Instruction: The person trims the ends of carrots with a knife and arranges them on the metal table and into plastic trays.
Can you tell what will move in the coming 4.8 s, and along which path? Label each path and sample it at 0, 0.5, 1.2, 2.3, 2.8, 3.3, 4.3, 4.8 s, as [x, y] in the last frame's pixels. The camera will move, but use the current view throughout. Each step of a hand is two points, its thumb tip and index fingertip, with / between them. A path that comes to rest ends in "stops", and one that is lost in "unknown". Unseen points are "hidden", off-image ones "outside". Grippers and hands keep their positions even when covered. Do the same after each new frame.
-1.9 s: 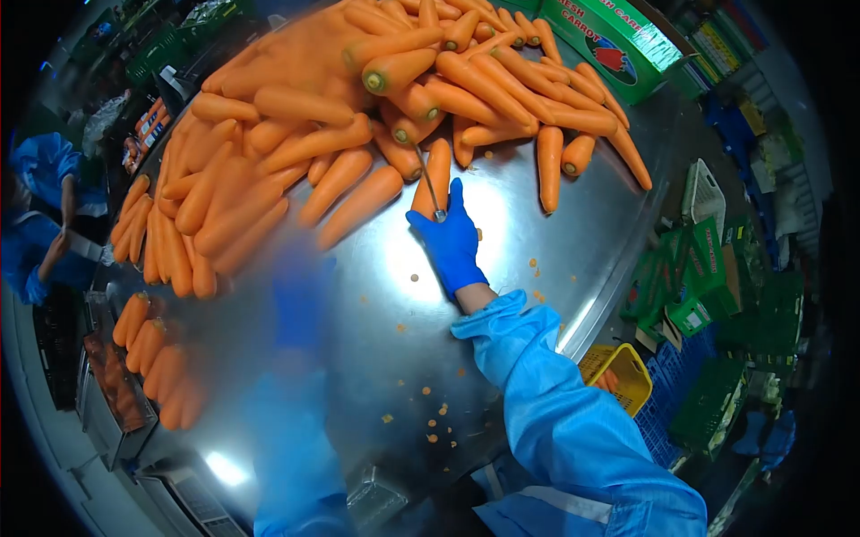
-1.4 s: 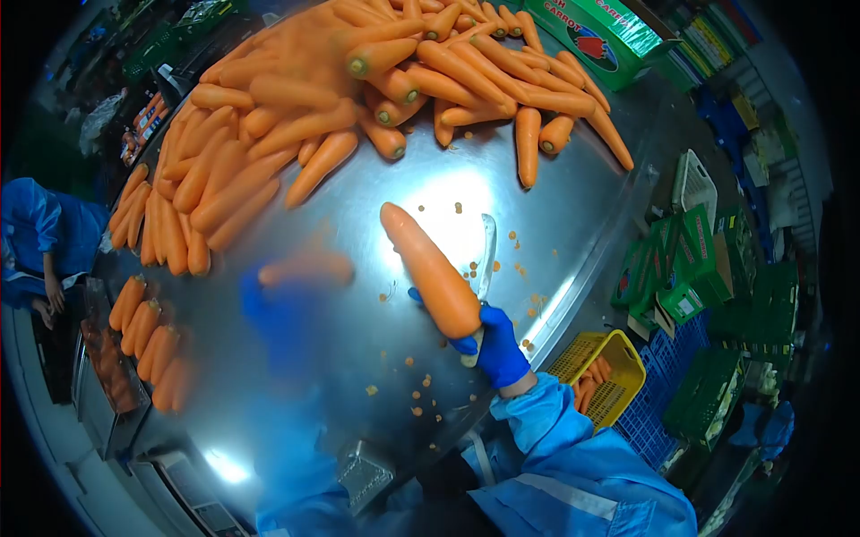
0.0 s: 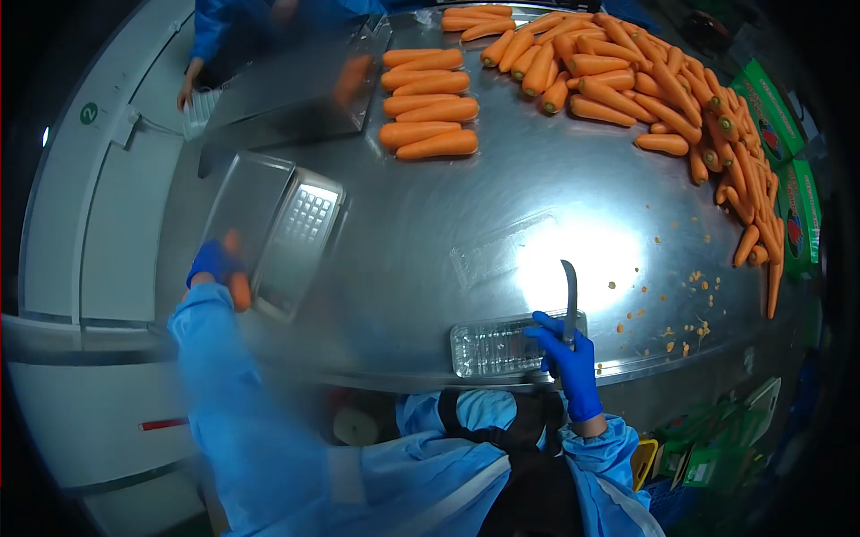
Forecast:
curved knife: [571, 301] [566, 300] [548, 316] [615, 501] [754, 292] [756, 194] [707, 342] [680, 399]
thick carrot: [238, 279] [229, 262] [238, 245] [624, 306] [685, 284] [648, 250] [736, 348] [740, 406]
long carrot: [730, 175] [730, 175] [730, 175] [730, 175] [730, 175] [722, 175] [641, 307] [642, 332]
left hand: [239, 261]/[228, 255] [229, 256]/[217, 248] [246, 196]/[231, 190] [619, 232]/[617, 238] [659, 227]/[653, 234] [617, 239]/[606, 220] [705, 374]/[707, 299] [698, 400]/[724, 349]
right hand: [542, 334]/[538, 323] [541, 331]/[536, 322] [535, 343]/[533, 326] [613, 482]/[613, 475] [744, 296]/[746, 288] [748, 204]/[761, 200] [699, 351]/[707, 336] [691, 408]/[698, 409]

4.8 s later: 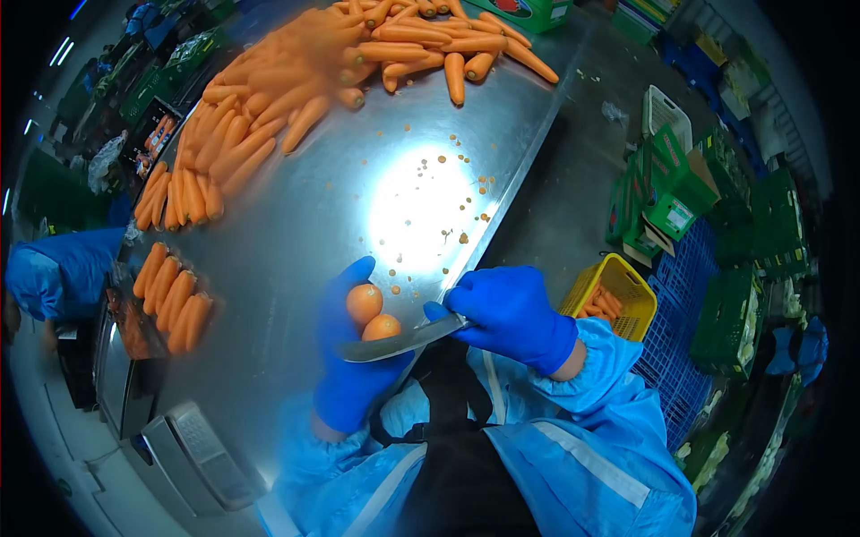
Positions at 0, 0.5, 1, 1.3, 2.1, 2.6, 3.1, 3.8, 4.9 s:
curved knife: [403, 341] [415, 324] [402, 320] [418, 258] [301, 255] [278, 268] [378, 265] [408, 256] [415, 260]
thick carrot: [382, 332] [355, 348] [384, 347] [334, 343] [240, 369] [259, 316] [261, 317] [201, 345] [201, 345]
long carrot: [364, 302] [333, 317] [362, 311] [321, 310] [272, 314] [282, 319] [282, 318] [216, 349] [216, 349]
clear plastic tray: hidden hidden hidden hidden [257, 320] [257, 320] [264, 323] [208, 348] [208, 348]
left hand: [415, 326]/[372, 266] [384, 339]/[333, 282] [406, 339]/[370, 277] [369, 339]/[324, 273] [223, 347]/[213, 329] [268, 319]/[248, 310] [289, 343]/[245, 321] [331, 387]/[314, 369] [314, 389]/[303, 378]
right hand: [440, 325]/[453, 314] [450, 315]/[458, 305] [447, 305]/[450, 292] [441, 273]/[448, 268] [293, 305]/[296, 287] [280, 292]/[292, 295] [379, 296]/[380, 293] [400, 287]/[402, 287] [409, 288]/[406, 284]

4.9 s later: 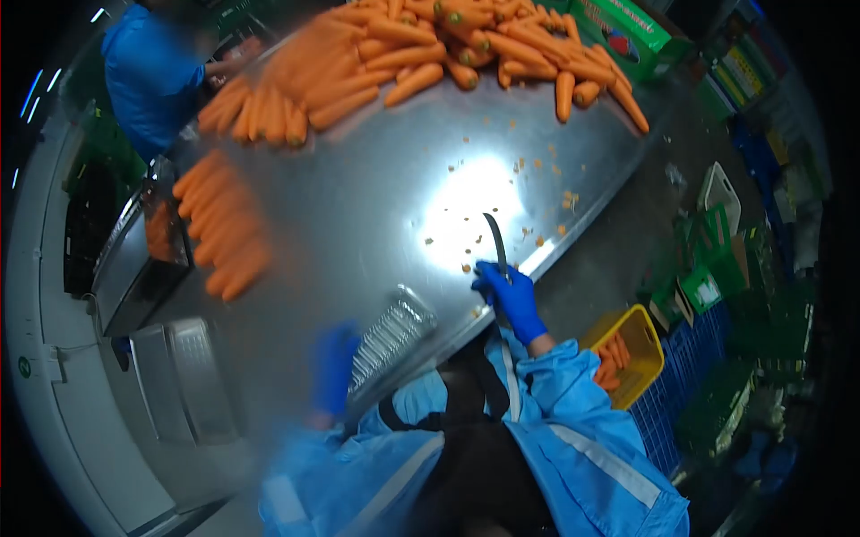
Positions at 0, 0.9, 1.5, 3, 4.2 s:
curved knife: [499, 246] [496, 247] [429, 251] [448, 241] [462, 234]
clear plastic tray: hidden hidden [389, 316] [327, 242] [332, 215]
left hand: [360, 342]/[352, 328] [353, 344]/[355, 325] [353, 316]/[355, 295] [304, 255]/[305, 242] [374, 278]/[366, 270]
right hand: [486, 271]/[481, 266] [486, 271]/[481, 263] [420, 292]/[424, 276] [430, 272]/[432, 289] [447, 263]/[433, 270]

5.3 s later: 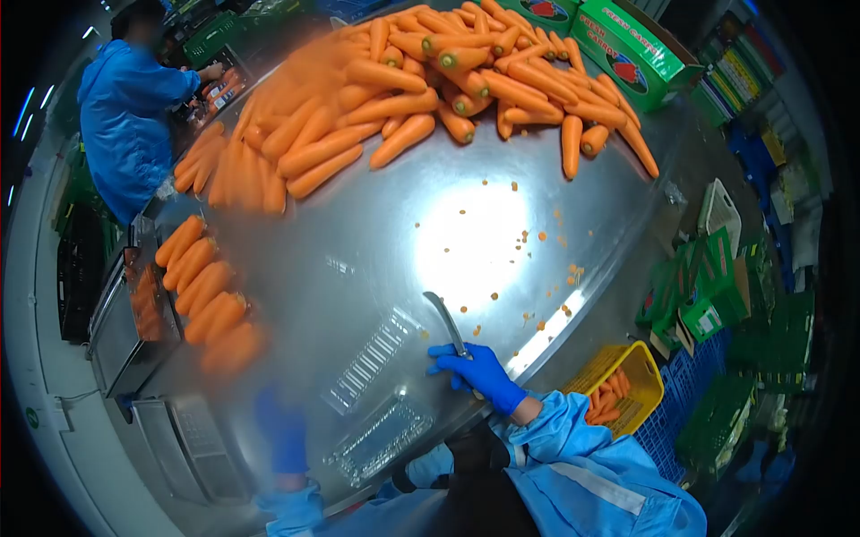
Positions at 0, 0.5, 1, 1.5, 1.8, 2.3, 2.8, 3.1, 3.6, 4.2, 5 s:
curved knife: [450, 326] [504, 290] [530, 306] [527, 304] [526, 296] [535, 382] [586, 374] [538, 432] [568, 394] [438, 398] [295, 385]
long orange carrot: [325, 172] [325, 172] [353, 172] [356, 197] [421, 251] [507, 366] [509, 387] [514, 382] [512, 365] [378, 412] [285, 429]
long orange carrot: [327, 148] [327, 148] [335, 164] [345, 183] [432, 257] [536, 412] [538, 439] [545, 432] [540, 417] [366, 463] [232, 412]
left hand: [290, 403]/[277, 379] [335, 196]/[329, 155] [373, 183]/[350, 153] [380, 185]/[354, 156] [444, 260]/[420, 208] [521, 421]/[533, 341] [516, 443]/[529, 364] [522, 422]/[532, 357] [527, 417]/[520, 344] [336, 437]/[344, 367] [254, 407]/[239, 391]
right hand: [444, 359]/[434, 353] [495, 317]/[489, 306] [527, 322]/[523, 312] [527, 324]/[524, 313] [528, 321]/[526, 310] [564, 391]/[569, 366] [590, 394]/[599, 377] [570, 424]/[579, 410] [569, 404]/[578, 386] [414, 457]/[422, 394] [296, 417]/[311, 414]

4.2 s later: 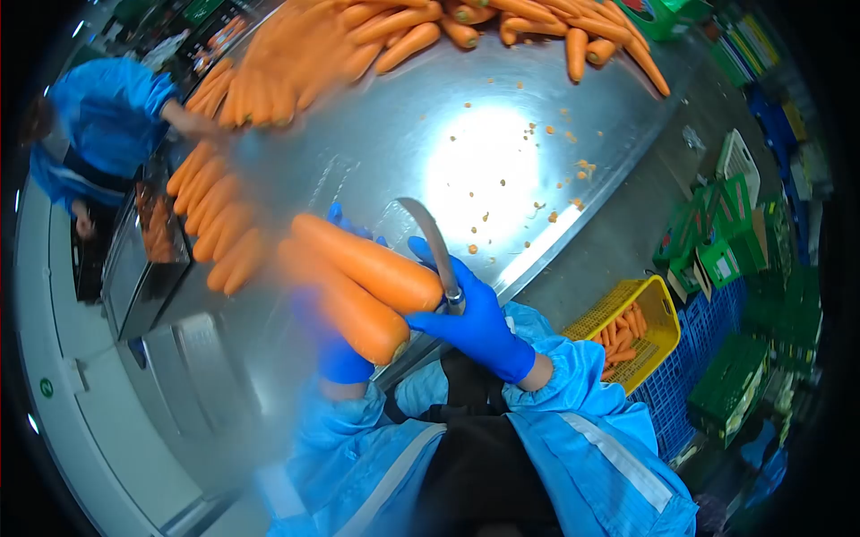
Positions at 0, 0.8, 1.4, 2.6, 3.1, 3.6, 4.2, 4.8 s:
curved knife: [437, 248] [294, 271] [338, 272] [471, 253] [506, 206] [504, 206] [501, 206] [489, 201]
long orange carrot: [370, 262] [285, 319] [279, 304] [236, 251] stops
long orange carrot: [347, 303] [240, 299] [261, 301] [221, 245] stops
tapered carrot: hidden hidden hidden [283, 101] [283, 101] [288, 116] [291, 122] [398, 186]
tapered carrot: hidden hidden hidden [261, 98] [261, 98] [264, 110] [280, 116] [396, 229]
left hand: [319, 284]/[338, 219] [253, 304]/[240, 291] [299, 325]/[255, 291] [326, 263]/[319, 239] [288, 133]/[261, 118] [297, 140]/[274, 121] [294, 123]/[277, 112] [416, 246]/[384, 168]
right hand: [409, 320]/[420, 249] [293, 305]/[311, 306] [340, 312]/[342, 299] [464, 290]/[456, 279] [502, 233]/[500, 223] [501, 229]/[498, 221] [499, 228]/[498, 217] [502, 217]/[503, 198]

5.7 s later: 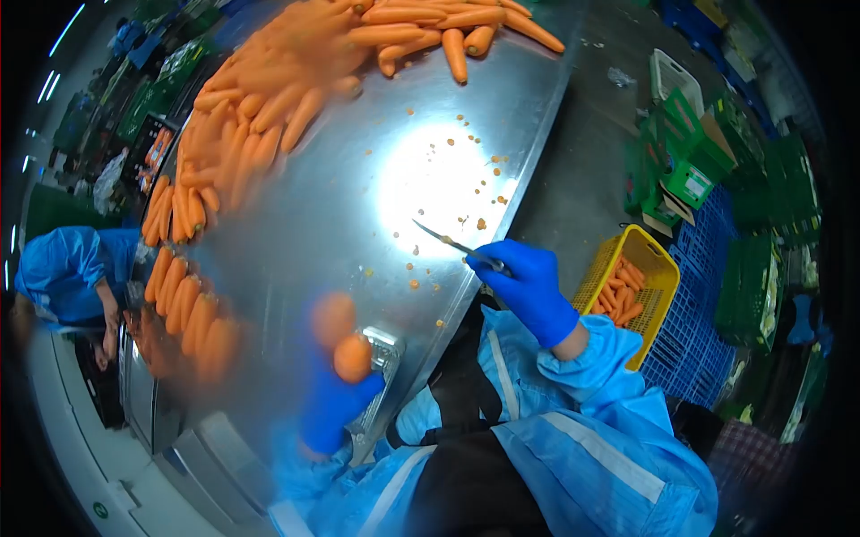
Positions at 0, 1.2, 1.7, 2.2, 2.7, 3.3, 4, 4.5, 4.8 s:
curved knife: [460, 247] [391, 278] [360, 267] [415, 301] [336, 359] [359, 333] [297, 297] [240, 281] [256, 251]
tapered carrot: [333, 318] [315, 298] [342, 314] [323, 329] [303, 404] [333, 359] [292, 337] [258, 317] [273, 299]
tapered carrot: [352, 357] [325, 342] [364, 346] [326, 370] [246, 413] [223, 478] [211, 470] [245, 312] [257, 302]
left hand: [375, 371]/[321, 289] [340, 347]/[303, 265] [383, 345]/[318, 287] [270, 336]/[299, 290] [219, 424]/[223, 401] [223, 481]/[219, 485] [221, 480]/[209, 480] [250, 332]/[235, 321] [278, 321]/[244, 310]
right hand: [471, 272]/[468, 257] [398, 309]/[392, 292] [364, 330]/[365, 306] [397, 339]/[397, 282] [335, 423]/[325, 382] [358, 380]/[364, 359] [303, 343]/[307, 321] [263, 306]/[251, 295] [269, 282]/[265, 271]

